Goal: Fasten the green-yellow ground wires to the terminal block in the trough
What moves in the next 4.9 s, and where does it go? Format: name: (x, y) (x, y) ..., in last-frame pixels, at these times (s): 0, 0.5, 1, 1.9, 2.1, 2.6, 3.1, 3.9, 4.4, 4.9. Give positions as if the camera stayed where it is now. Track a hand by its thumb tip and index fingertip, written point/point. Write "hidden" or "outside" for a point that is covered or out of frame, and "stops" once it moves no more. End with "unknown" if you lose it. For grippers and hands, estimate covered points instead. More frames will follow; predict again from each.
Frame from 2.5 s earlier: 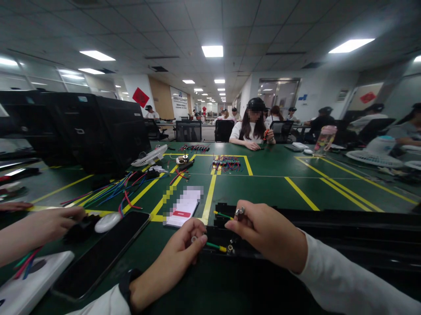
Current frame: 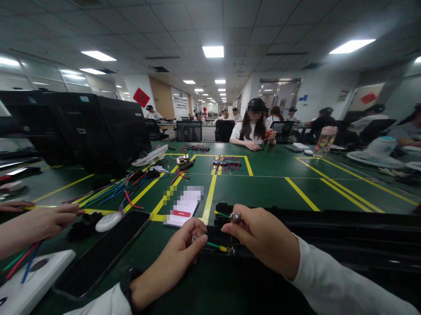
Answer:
right hand: (225, 225)/(238, 229) (227, 224)/(236, 228) (229, 228)/(236, 232) (225, 225)/(237, 228) (229, 225)/(236, 229) (230, 217)/(239, 222) (226, 222)/(236, 228) (229, 218)/(240, 223) (228, 221)/(237, 226) (227, 223)/(238, 227)

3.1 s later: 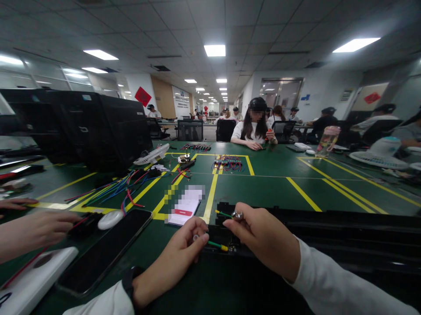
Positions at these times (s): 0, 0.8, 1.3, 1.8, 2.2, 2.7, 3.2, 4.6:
right hand: (227, 222)/(238, 227) (230, 218)/(242, 223) (229, 221)/(239, 226) (228, 223)/(239, 227) (228, 223)/(239, 228) (230, 226)/(237, 230) (239, 221)/(240, 228) (233, 224)/(239, 229)

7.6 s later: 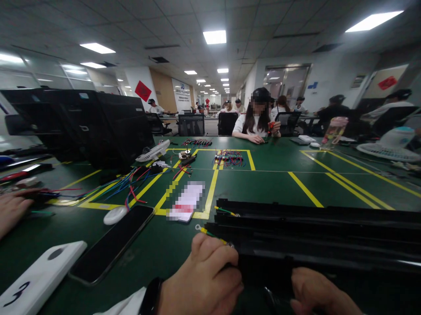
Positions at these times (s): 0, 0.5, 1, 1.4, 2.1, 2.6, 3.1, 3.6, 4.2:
metal screwdriver: hidden hidden (324, 267) (274, 197) (312, 218) (309, 218) (308, 217) (252, 189) (249, 203)
left hand: (235, 279)/(238, 276) (217, 236)/(227, 228) (213, 247)/(225, 222) (216, 235)/(228, 215) (224, 233)/(230, 223) (215, 222)/(221, 223) (216, 220)/(225, 219) (212, 214)/(222, 220) (212, 211)/(215, 213)

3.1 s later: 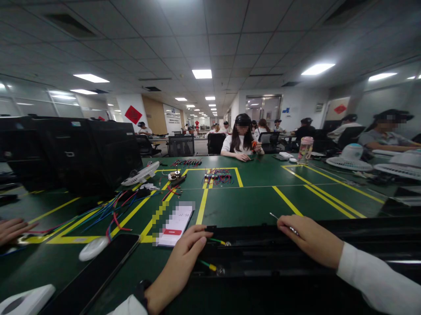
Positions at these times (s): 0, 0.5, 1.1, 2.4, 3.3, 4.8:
metal screwdriver: (285, 225) (234, 203) (235, 217) stops
left hand: (204, 238)/(214, 236) (201, 231)/(211, 237) (202, 229)/(205, 231) (208, 233)/(203, 232) (208, 226)/(204, 224) (206, 227)/(204, 224)
right hand: (282, 226)/(283, 233) (225, 204)/(231, 211) (228, 210)/(232, 219) (223, 222)/(230, 224) (230, 222)/(233, 221) (225, 221)/(230, 221)

